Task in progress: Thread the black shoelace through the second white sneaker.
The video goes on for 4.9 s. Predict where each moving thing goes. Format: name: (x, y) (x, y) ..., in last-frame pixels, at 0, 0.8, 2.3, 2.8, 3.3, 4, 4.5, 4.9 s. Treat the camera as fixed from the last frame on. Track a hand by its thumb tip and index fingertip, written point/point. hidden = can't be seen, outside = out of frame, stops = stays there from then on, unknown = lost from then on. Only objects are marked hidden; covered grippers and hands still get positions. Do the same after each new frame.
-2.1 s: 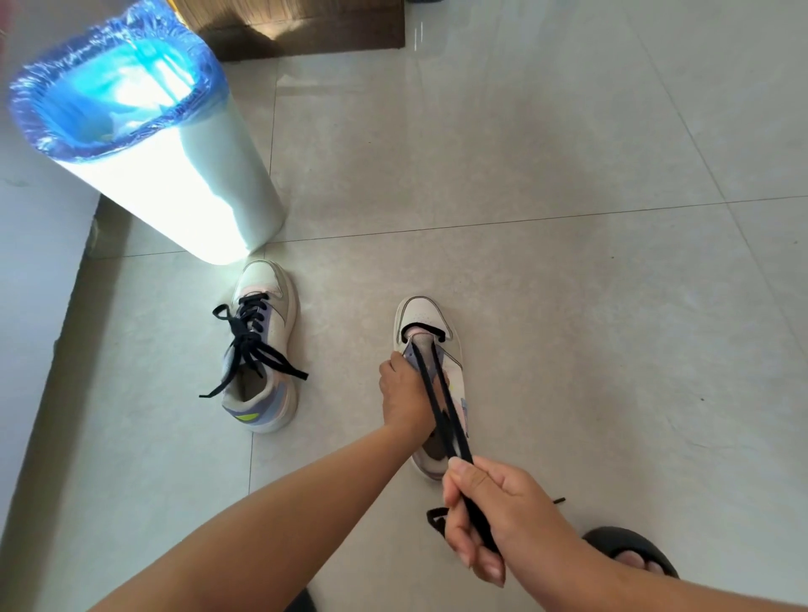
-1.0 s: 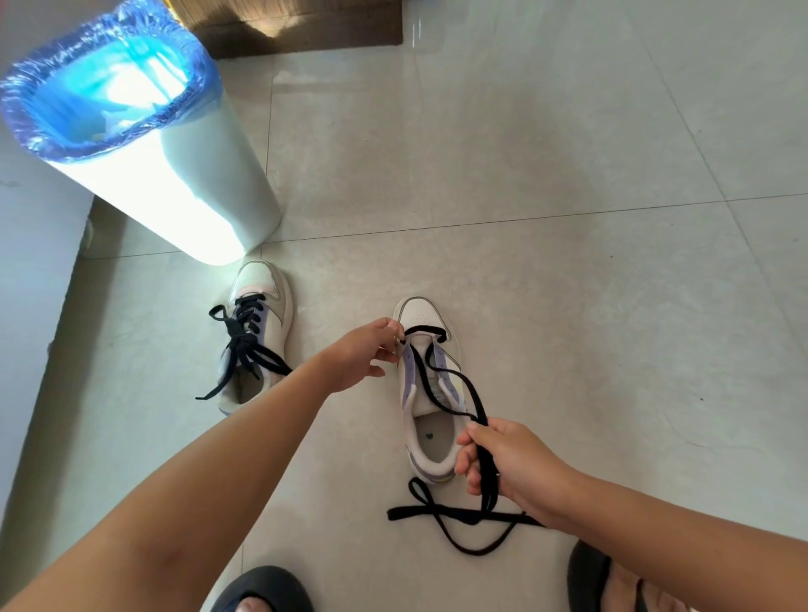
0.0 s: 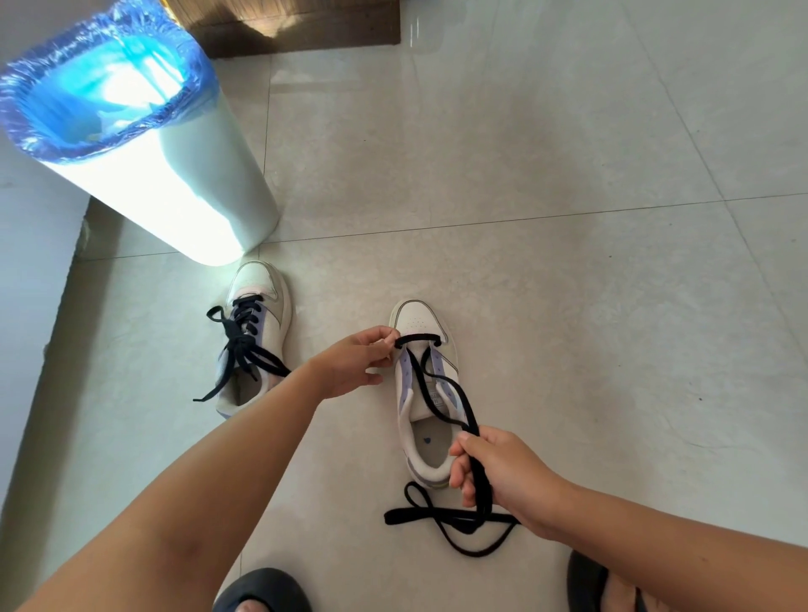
white sneaker with purple trim: (427, 394) (428, 394) (437, 399) (433, 403) (433, 404) (444, 414) stops
black shoelace: (477, 462) (477, 463) (443, 494) (477, 469) (477, 468) (495, 505) (498, 482) (498, 476)
left hand: (395, 340)/(399, 342) (397, 342)/(403, 347) (453, 394)/(403, 357) (410, 342)/(406, 349) (409, 337)/(408, 343) (417, 358)/(417, 364) (419, 353)/(419, 367) (415, 359)/(422, 365)
right hand: (459, 433)/(450, 453) (462, 430)/(450, 451) (427, 523)/(440, 569) (448, 344)/(445, 343) (430, 342)/(432, 354) (448, 426)/(463, 395) (442, 364)/(440, 369) (439, 365)/(428, 371)

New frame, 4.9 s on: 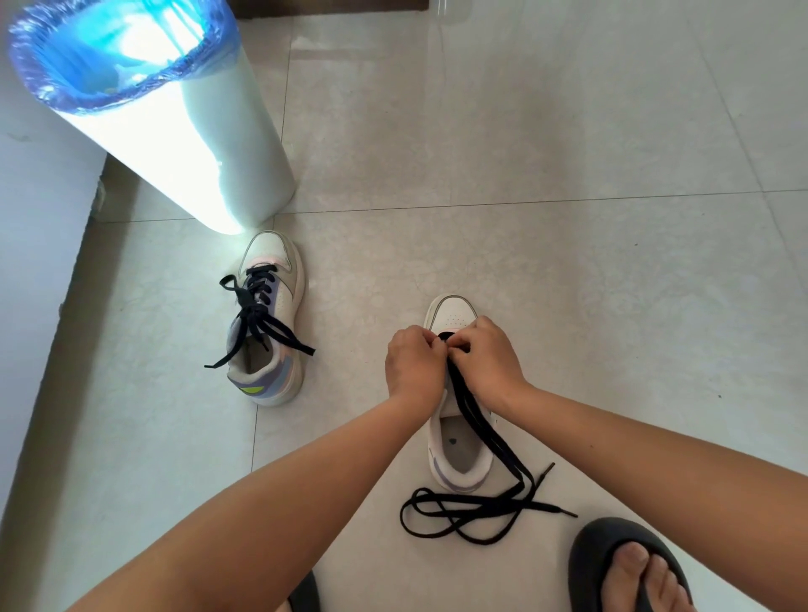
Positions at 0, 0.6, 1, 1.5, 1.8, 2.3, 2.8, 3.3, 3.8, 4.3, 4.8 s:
white sneaker with purple trim: (456, 394) (452, 393) (447, 397) (436, 400) (435, 401) (443, 397) (451, 388) (449, 384) (448, 387) (456, 393) (469, 397)
black shoelace: (508, 459) (501, 457) (495, 459) (484, 463) (480, 463) (488, 464) (498, 461) (502, 456) (489, 499) (514, 473) (492, 505)
left hand: (429, 338)/(435, 344) (426, 363)/(436, 352) (423, 364)/(439, 350) (422, 365)/(437, 353) (427, 350)/(435, 355) (436, 343)/(438, 342) (452, 356)/(450, 337) (435, 358)/(443, 339) (440, 331)/(442, 331) (430, 334)/(428, 333) (451, 403)/(487, 312)
right hand: (453, 345)/(441, 351) (442, 344)/(440, 350) (445, 344)/(435, 352) (438, 355)/(437, 356) (439, 353)/(437, 366) (462, 347)/(458, 350) (459, 339)/(456, 341) (446, 334)/(444, 342) (446, 339)/(454, 346) (455, 349)/(469, 341) (486, 419)/(497, 443)

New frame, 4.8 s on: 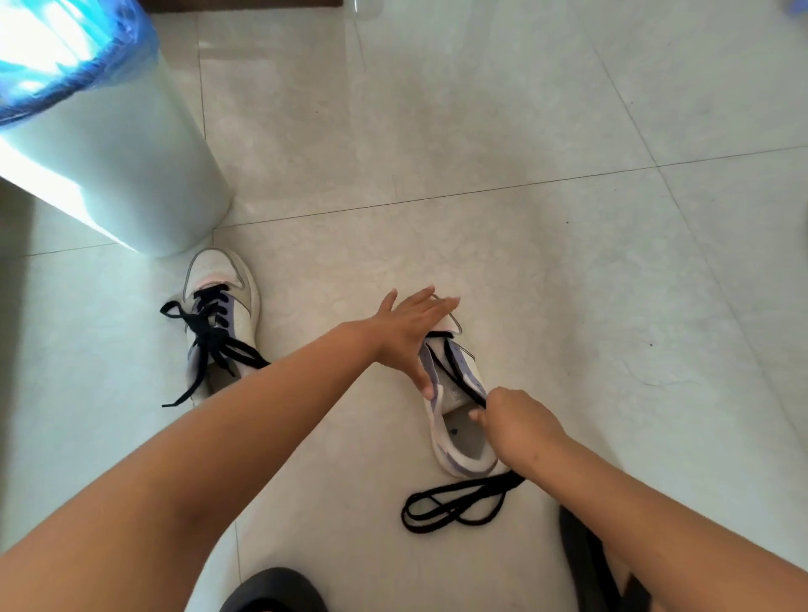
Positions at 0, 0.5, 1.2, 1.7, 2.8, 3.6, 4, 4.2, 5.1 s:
white sneaker with purple trim: (454, 385) (461, 383) (514, 376) stops
black shoelace: (490, 482) (484, 482) (475, 441) (473, 432) (445, 445) (477, 327) (488, 326) (475, 316) (485, 313)
left hand: (433, 394)/(452, 301) (408, 344)/(450, 307) (468, 381)/(488, 400) (473, 439)/(480, 478) (405, 332)/(415, 357) (375, 312)/(379, 341) (394, 300)/(396, 329) (354, 308)/(363, 337) (342, 339)/(345, 348)
right hand: (470, 403)/(484, 423) (478, 403)/(463, 422) (470, 359)/(459, 384) (456, 339)/(444, 348) (506, 327)/(493, 322) (535, 286)/(523, 261) (401, 287)/(408, 309) (491, 206)/(501, 217) (428, 222)/(421, 242)

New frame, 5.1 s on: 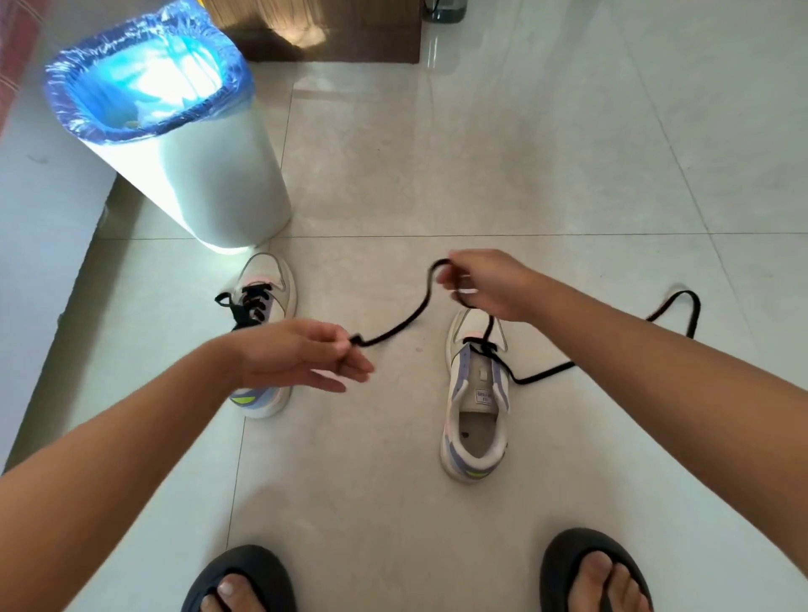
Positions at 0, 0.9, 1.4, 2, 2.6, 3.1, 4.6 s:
white sneaker with purple trim: (476, 394) (476, 388) (476, 388) (475, 386) (463, 378) (462, 378) (459, 385)
black shoelace: (485, 346) (469, 344) (466, 342) (463, 341) (490, 355) (493, 361) (484, 350)
left hand: (349, 346)/(351, 355) (452, 347)/(441, 341) (458, 355)/(448, 354) (447, 395)/(437, 389) (441, 383)/(430, 384) (443, 384)/(430, 391) (417, 320)/(420, 320)
right hand: (446, 256)/(437, 272) (466, 357)/(462, 359) (466, 355)/(466, 357) (473, 348)/(475, 360) (650, 524)/(643, 501) (455, 352)/(458, 353) (514, 485)/(523, 469)

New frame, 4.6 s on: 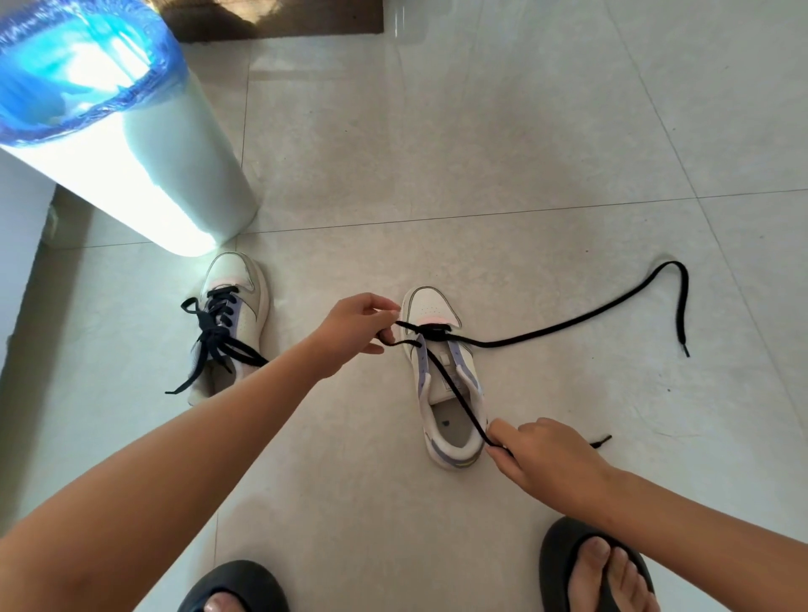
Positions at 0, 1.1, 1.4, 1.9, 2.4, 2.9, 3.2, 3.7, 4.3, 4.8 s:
white sneaker with purple trim: (443, 379) (436, 380) (436, 384) (438, 384) (436, 386) (437, 396) (435, 396) (428, 395) (405, 380) (401, 385)
black shoelace: (467, 341) (457, 341) (438, 346) (442, 373) (441, 377) (439, 385) (436, 384) (473, 363) (443, 353) (437, 351)
left hand: (395, 314)/(398, 313) (359, 308)/(371, 304) (381, 311)/(370, 321) (404, 359)/(399, 366) (398, 366)/(396, 371) (404, 363)/(407, 362) (398, 361)/(402, 362) (409, 402)/(403, 410) (377, 379)/(369, 385) (383, 393)/(375, 398)
right hand: (507, 479)/(514, 462) (539, 441)/(542, 436) (442, 352)/(437, 350) (411, 354)/(405, 358) (411, 366)/(413, 368) (416, 364)/(415, 371) (416, 364)/(417, 370) (418, 371)/(418, 368) (504, 492)/(485, 492) (434, 355)/(433, 339)

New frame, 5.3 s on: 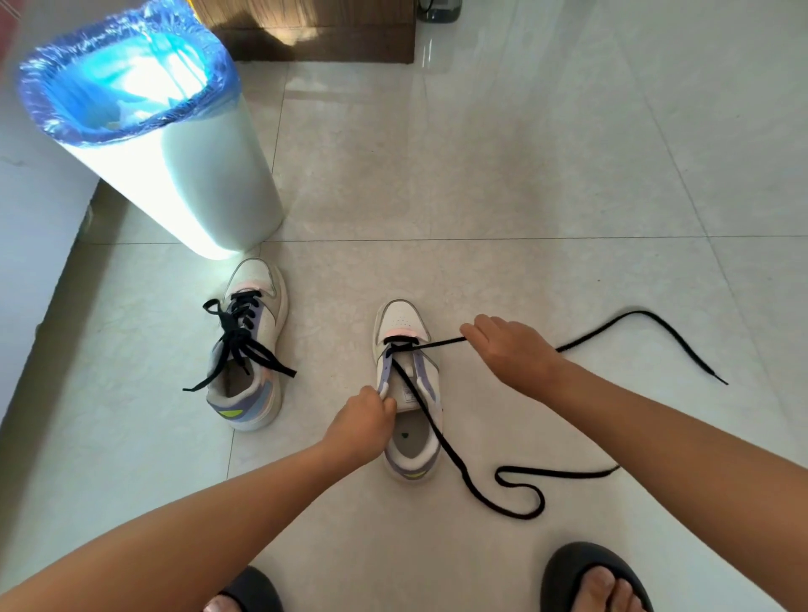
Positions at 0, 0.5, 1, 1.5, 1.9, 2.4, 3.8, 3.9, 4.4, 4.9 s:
white sneaker with purple trim: (408, 387) (386, 364) (386, 364) (386, 364) (386, 364) (377, 366) (393, 372) (396, 372) (423, 357) (419, 365)
black shoelace: (448, 342) (461, 330) (448, 277) (386, 303) (408, 297) (430, 319) (429, 318) (431, 317) (461, 309) (460, 309)
left hand: (380, 394)/(374, 409) (451, 274)/(445, 278) (523, 187)/(512, 226) (443, 133)/(434, 170) (537, 189)/(511, 224) (379, 342)/(374, 355) (396, 331)/(394, 336) (398, 333)/(395, 338) (398, 334)/(394, 339) (424, 322)/(429, 317)
right hand: (516, 341)/(493, 340) (574, 270)/(557, 248) (600, 240)/(583, 226) (598, 305)/(587, 307) (504, 364)/(507, 371) (422, 341)/(431, 335) (398, 371)/(406, 344) (402, 372)/(411, 348) (433, 358)/(450, 350) (433, 354)/(450, 341)

